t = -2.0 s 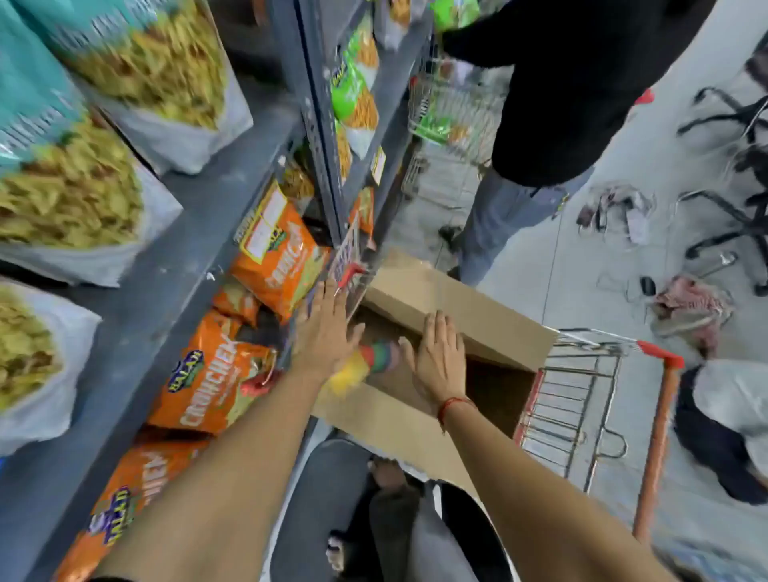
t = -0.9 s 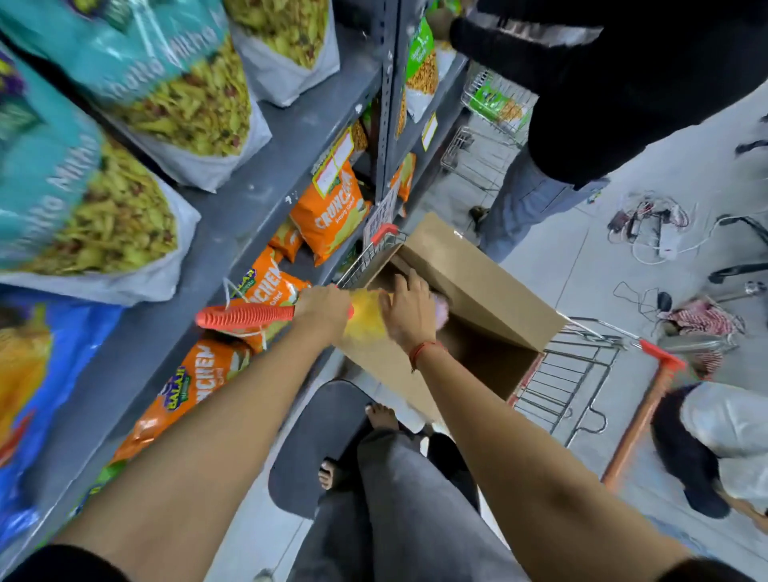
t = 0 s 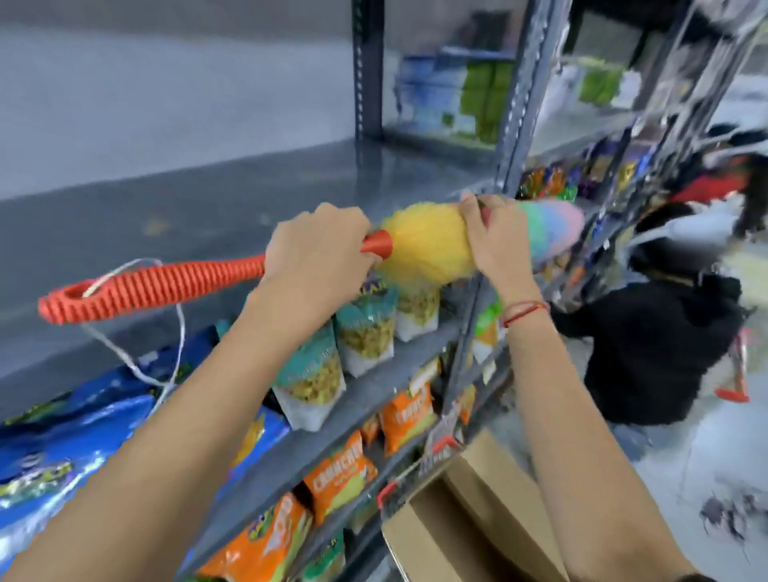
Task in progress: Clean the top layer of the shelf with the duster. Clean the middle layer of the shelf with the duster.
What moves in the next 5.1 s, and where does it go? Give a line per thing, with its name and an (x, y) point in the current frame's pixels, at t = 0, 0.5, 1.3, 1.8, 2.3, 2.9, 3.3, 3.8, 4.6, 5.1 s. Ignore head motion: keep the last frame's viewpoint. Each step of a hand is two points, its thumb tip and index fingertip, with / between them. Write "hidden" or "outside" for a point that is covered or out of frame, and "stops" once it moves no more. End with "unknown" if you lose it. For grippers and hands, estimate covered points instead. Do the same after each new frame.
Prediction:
rainbow feather duster with red handle: (420, 244) (301, 198) (343, 192) (323, 181) (288, 201) (240, 233) outside (5, 284) (12, 321) outside
left hand: (382, 247)/(370, 233) (252, 226)/(246, 238) (307, 216)/(275, 229) (282, 208)/(265, 199) (232, 234)/(223, 224) (174, 250)/(144, 265) outside outside outside outside
right hand: (468, 193)/(470, 210) (406, 154)/(414, 167) (395, 193)/(393, 216) (395, 190)/(381, 197) (395, 192)/(382, 200) (396, 194)/(389, 207) (395, 191)/(391, 207) (395, 191)/(391, 203) (138, 247)/(178, 290) (35, 294)/(103, 321)

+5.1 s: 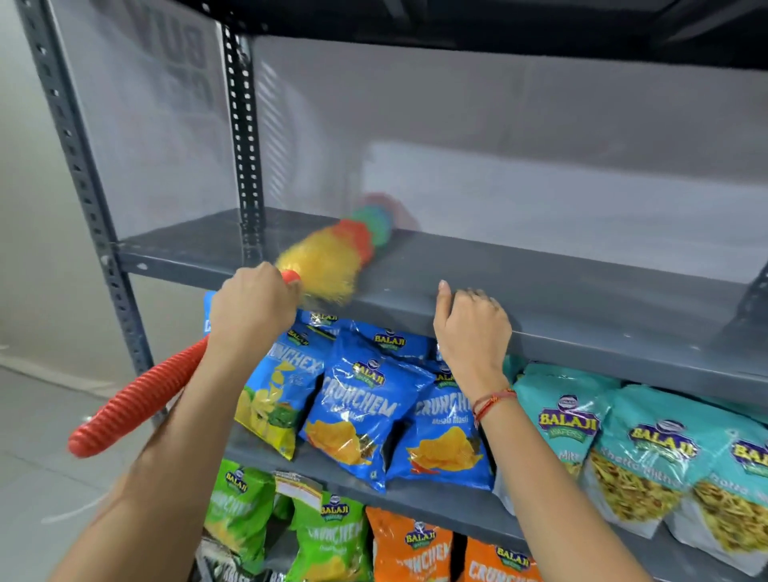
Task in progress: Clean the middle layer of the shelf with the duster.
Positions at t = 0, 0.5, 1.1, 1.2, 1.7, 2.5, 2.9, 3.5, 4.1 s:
rainbow feather duster with red handle: (318, 265) (303, 277) (270, 268) (244, 255) (161, 260) (173, 246) (187, 257) (140, 237) (160, 235)
left hand: (291, 273)/(268, 289) (272, 286)/(248, 308) (238, 280)/(211, 303) (220, 260)/(189, 277) (121, 266)/(94, 292) (150, 268)/(126, 284) (143, 275)/(108, 300) (115, 255)/(87, 279) (135, 250)/(107, 281)
right hand: (447, 286)/(458, 317) (397, 279)/(408, 312) (340, 272)/(353, 303) (330, 269)/(343, 302) (289, 253)/(306, 289) (258, 262)/(282, 289) (249, 269)/(279, 277) (247, 275)/(280, 286) (247, 275)/(279, 286)

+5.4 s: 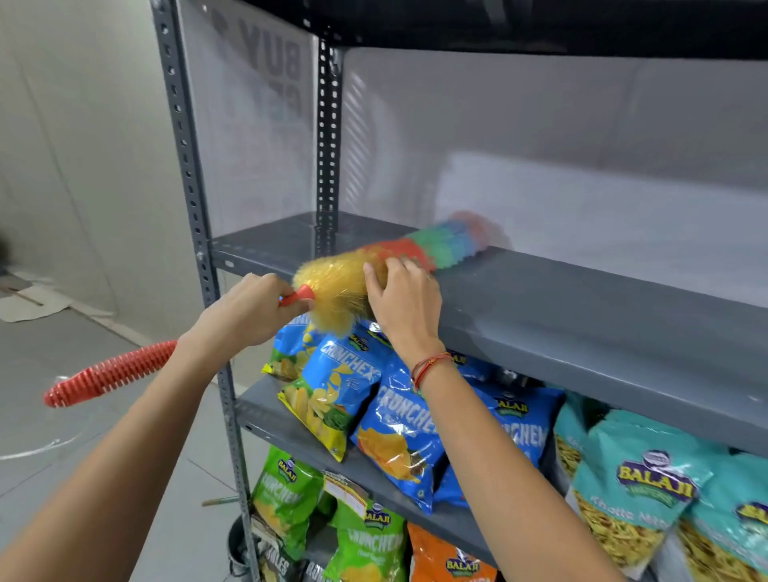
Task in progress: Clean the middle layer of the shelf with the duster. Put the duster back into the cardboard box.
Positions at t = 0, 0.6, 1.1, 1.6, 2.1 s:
rainbow feather duster with red handle: (336, 288) (593, 374) outside outside outside
left hand: (315, 295)/(281, 320) (590, 362)/(526, 361) outside outside outside
right hand: (371, 264)/(388, 275) (626, 287)/(639, 302) outside outside outside

